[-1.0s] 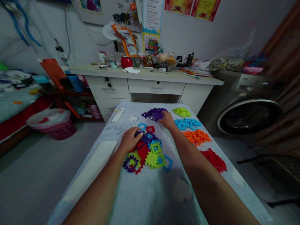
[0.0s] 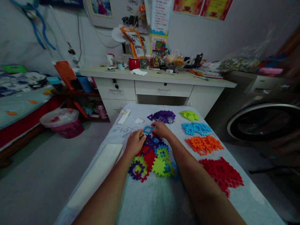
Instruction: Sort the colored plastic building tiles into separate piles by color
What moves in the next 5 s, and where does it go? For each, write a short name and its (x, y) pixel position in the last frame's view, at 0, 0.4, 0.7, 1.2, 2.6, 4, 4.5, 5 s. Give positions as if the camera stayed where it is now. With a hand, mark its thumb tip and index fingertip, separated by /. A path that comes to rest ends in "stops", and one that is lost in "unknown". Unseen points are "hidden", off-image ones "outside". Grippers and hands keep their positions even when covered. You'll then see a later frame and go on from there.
light blue plastic tile: (148, 130) (148, 129) (154, 123) (168, 130) (192, 125) hidden hidden hidden
red plastic tile: (157, 132) (157, 132) (157, 132) (157, 132) (157, 132) (158, 132) (167, 132) (223, 153)
right hand: (152, 131)/(151, 127) (148, 134)/(149, 128) (157, 126)/(156, 126) (170, 129)/(170, 130) (192, 125)/(191, 124) (162, 134)/(158, 131) (170, 130)/(168, 134) (223, 151)/(220, 147)

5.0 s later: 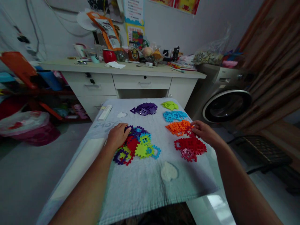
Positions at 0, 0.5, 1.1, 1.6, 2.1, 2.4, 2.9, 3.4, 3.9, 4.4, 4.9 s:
red plastic tile: (191, 131) (198, 138) (197, 140) hidden hidden hidden hidden hidden hidden hidden hidden
lime green square tile: (145, 140) (145, 140) (145, 140) (145, 140) (145, 140) (145, 140) (145, 139) (155, 133) (155, 136) (154, 132) (171, 103)
left hand: (130, 128)/(129, 126) (133, 132)/(130, 127) (130, 141)/(126, 134) (130, 143)/(127, 133) (136, 157)/(130, 134) (138, 155)/(132, 134) (135, 145)/(132, 133) (134, 144)/(130, 132) (132, 140)/(128, 130) (131, 139)/(129, 130) (130, 138)/(128, 131)
right hand: (191, 129)/(190, 126) (199, 138)/(197, 136) (198, 137)/(195, 136) (147, 148)/(146, 136) (147, 144)/(147, 134) (148, 143)/(147, 138) (150, 140)/(149, 135) (160, 136)/(157, 134) (158, 142)/(154, 131) (152, 137)/(155, 129) (169, 108)/(171, 103)

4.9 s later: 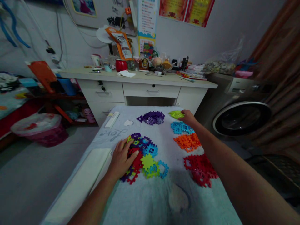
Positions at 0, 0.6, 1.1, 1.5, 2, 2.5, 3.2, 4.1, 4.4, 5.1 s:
small purple plastic tile: (136, 136) (136, 136) (136, 136) (136, 136) (137, 137) (154, 132) (156, 125) (151, 123) hidden hidden
purple open-frame tile: (146, 141) (146, 141) (146, 141) (146, 141) (146, 141) (146, 141) (146, 141) (146, 141) (146, 141) (153, 130)
left hand: (136, 151)/(133, 142) (135, 152)/(133, 141) (135, 151)/(134, 141) (135, 150)/(133, 141) (135, 150)/(133, 142) (134, 149)/(132, 148) (133, 148)/(132, 148) (133, 148)/(132, 143) stops
right hand: (178, 119)/(180, 113) (179, 115)/(181, 111) (181, 113)/(180, 110) (151, 128)/(149, 126) (141, 139)/(137, 138) (157, 131)/(156, 129) (155, 129)/(156, 126) (149, 131)/(146, 128) (145, 145)/(145, 139) (156, 132)/(154, 130)

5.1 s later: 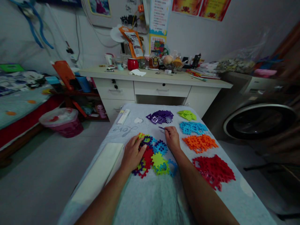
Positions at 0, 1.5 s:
purple open-frame tile: (163, 129) (165, 122)
right hand: (166, 131)/(163, 130) (164, 127)/(161, 123)

